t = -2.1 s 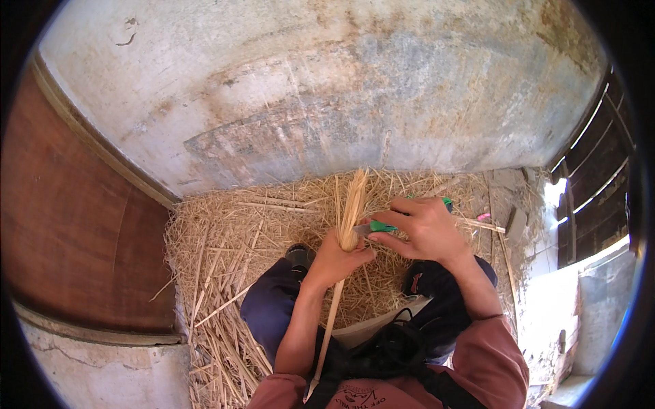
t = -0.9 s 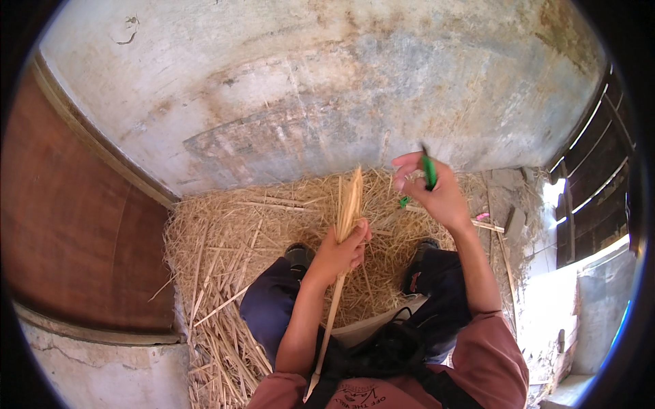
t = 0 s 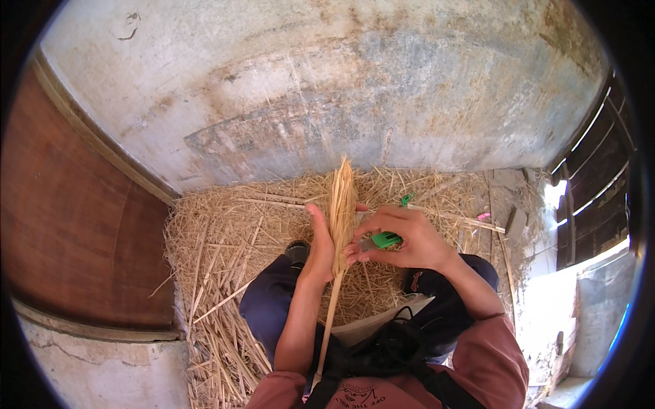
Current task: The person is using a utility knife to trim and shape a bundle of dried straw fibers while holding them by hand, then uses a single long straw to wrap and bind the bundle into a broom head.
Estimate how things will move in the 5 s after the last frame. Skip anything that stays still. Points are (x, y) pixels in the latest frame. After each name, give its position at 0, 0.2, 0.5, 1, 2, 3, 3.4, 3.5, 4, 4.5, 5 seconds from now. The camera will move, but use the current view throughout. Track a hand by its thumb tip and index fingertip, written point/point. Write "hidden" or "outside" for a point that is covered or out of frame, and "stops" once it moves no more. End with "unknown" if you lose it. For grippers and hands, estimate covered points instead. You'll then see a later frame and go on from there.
straw bundle on a thin stick: (342, 227) (343, 229) (345, 229) (343, 227) (347, 230) (370, 235) (375, 233) (375, 233) (357, 227) (352, 229) (351, 230)
green utility knife: (385, 240) (379, 251) (391, 232) (408, 218) (436, 178) (395, 193) (405, 191) (407, 188) (443, 164) (393, 213) (432, 178)
left hand: (304, 201)/(364, 211) (309, 203)/(363, 210) (311, 202)/(369, 212) (300, 207)/(375, 223) (363, 240)/(356, 249) (378, 235)/(369, 224) (386, 233)/(375, 230) (387, 232)/(377, 231) (367, 224)/(364, 253) (362, 224)/(365, 236) (359, 222)/(355, 228)
right hand: (368, 251)/(362, 232) (372, 254)/(356, 245) (378, 236)/(368, 226) (377, 230)/(370, 209) (406, 189)/(402, 178) (361, 214)/(371, 192) (366, 212)/(372, 200) (369, 210)/(373, 200) (418, 159)/(416, 143) (368, 223)/(371, 216) (401, 179)/(405, 169)

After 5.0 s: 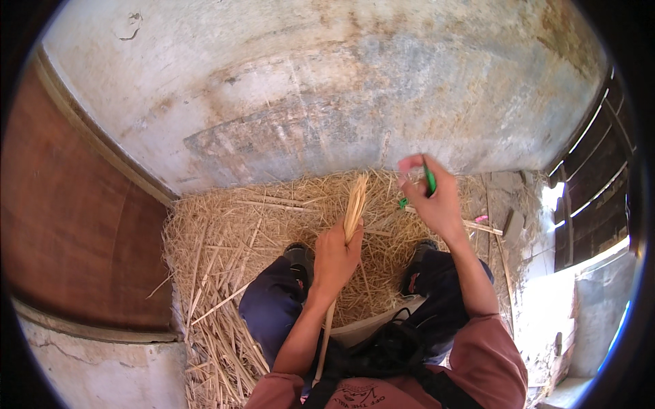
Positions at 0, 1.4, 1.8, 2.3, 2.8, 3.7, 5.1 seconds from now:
green utility knife: (430, 180) (387, 222) (379, 232) (420, 173) (379, 231) (404, 181) (404, 193)
left hand: (358, 224)/(354, 230) (377, 238)/(366, 245) (361, 233)/(367, 254) (366, 230)/(363, 252) (371, 239)/(369, 248) (375, 236)/(357, 245) (388, 245)/(353, 241)
right hand: (399, 181)/(404, 171) (381, 231)/(383, 212) (371, 242)/(379, 227) (406, 178)/(415, 172) (380, 238)/(373, 226) (397, 192)/(398, 178) (383, 190)/(385, 181)

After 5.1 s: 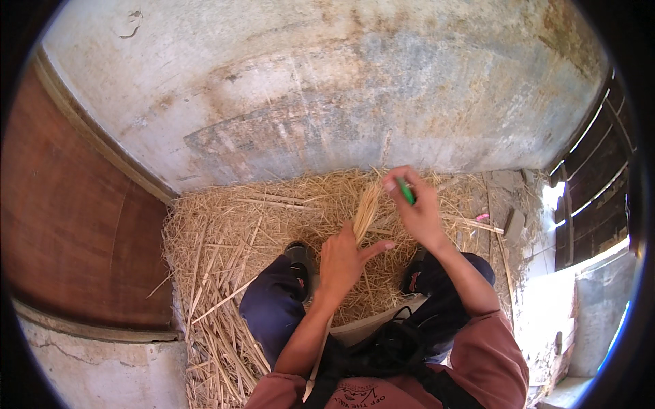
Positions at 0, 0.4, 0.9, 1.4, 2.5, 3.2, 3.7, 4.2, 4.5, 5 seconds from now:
straw bundle on a thin stick: (359, 231) (355, 233) (372, 246) (377, 235) (358, 230) stops
green utility knife: (406, 191) (425, 179) (392, 205) (392, 199) (387, 216) (385, 218) (385, 219) (402, 197) (385, 206) (381, 217)
left hand: (389, 244)/(354, 240) (382, 241)/(359, 250) (393, 262)/(388, 263) (387, 237)/(383, 234) (370, 227)/(365, 248) (367, 233)/(367, 246) (369, 232)/(365, 246) (367, 231)/(362, 248) (363, 231)/(360, 239) (362, 231)/(363, 230)
right hand: (384, 189)/(387, 179) (396, 189)/(401, 146) (359, 234)/(364, 215) (366, 218)/(373, 211) (381, 225)/(384, 211) (378, 227)/(382, 216) (378, 228)/(381, 216) (389, 205)/(394, 192) (377, 213)/(383, 203) (374, 225)/(377, 212)

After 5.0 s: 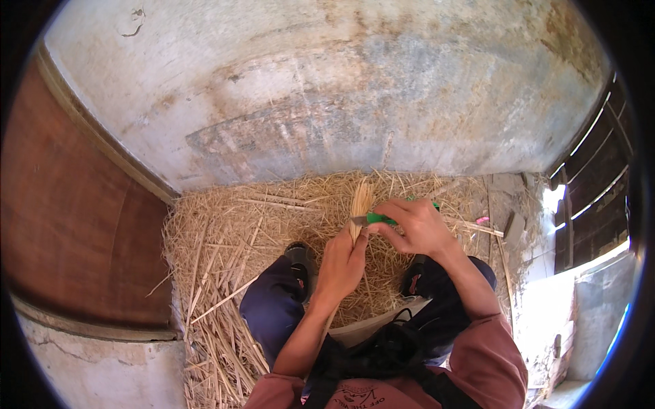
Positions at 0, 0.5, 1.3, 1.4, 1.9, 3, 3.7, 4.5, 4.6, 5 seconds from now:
green utility knife: (383, 219) (389, 214) (406, 185) (414, 183) (414, 181) (412, 191) (398, 200) (382, 220) (391, 199) (387, 208)
left hand: (364, 233)/(364, 232) (362, 232)/(360, 242) (370, 236)/(360, 254) (369, 236)/(361, 253) (371, 235)/(360, 254) (366, 234)/(356, 253) (365, 233)/(357, 250) (362, 231)/(359, 233) (361, 233)/(359, 234) (361, 236)/(354, 236)
right hand: (376, 227)/(379, 213) (382, 221)/(387, 210) (397, 188)/(402, 179) (402, 187)/(406, 178) (404, 185)/(409, 178) (402, 198)/(406, 189) (392, 206)/(396, 197) (375, 226)/(379, 216) (383, 205)/(390, 198) (380, 214)/(388, 207)

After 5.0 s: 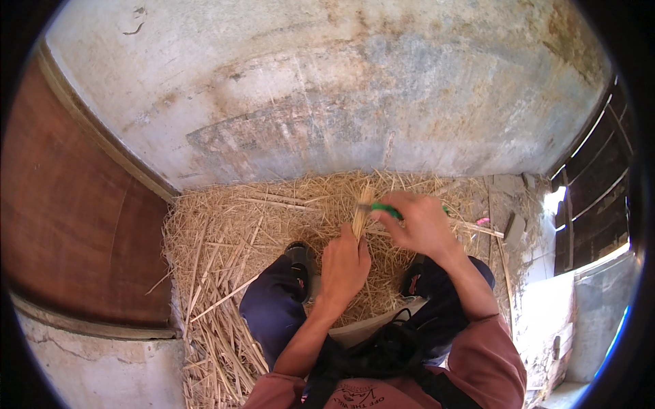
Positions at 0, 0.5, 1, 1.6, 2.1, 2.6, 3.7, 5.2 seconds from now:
green utility knife: (387, 209) (389, 206) (379, 221) (399, 196) (403, 189) (458, 151) (446, 162) (420, 178)
left hand: (361, 237)/(354, 237) (360, 240)/(350, 238) (358, 240)/(349, 239) (360, 242)/(352, 239) (365, 243)/(356, 240) (375, 239)/(368, 253) stops
right hand: (380, 215)/(388, 208) (381, 211)/(388, 203) (373, 224)/(380, 221) (378, 205)/(385, 192) (382, 192)/(387, 192) (442, 144)/(439, 153) (419, 168)/(425, 146) (402, 178)/(404, 157)

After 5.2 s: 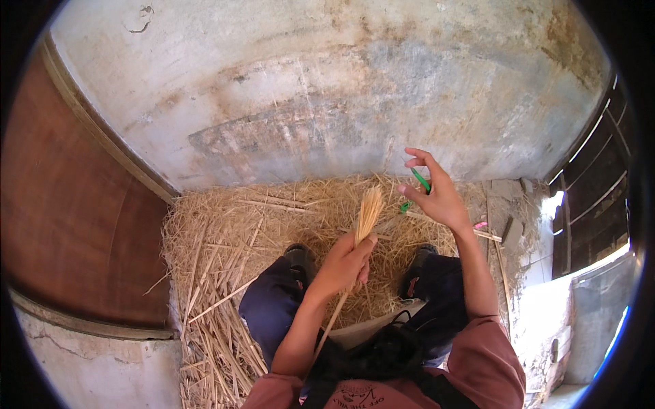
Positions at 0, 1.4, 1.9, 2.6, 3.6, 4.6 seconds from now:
green utility knife: (422, 181) (389, 227) (425, 198) (407, 208) (391, 216) (395, 216)
left hand: (373, 238)/(366, 254) (373, 237)/(375, 243) (371, 236)/(370, 248) (371, 234)/(368, 243) (374, 237)/(366, 253) (375, 236)/(370, 251)
right hand: (404, 181)/(406, 160) (375, 235)/(374, 224) (395, 208)/(390, 192) (386, 214)/(386, 206) (386, 225)/(390, 211) (390, 222)/(384, 212)

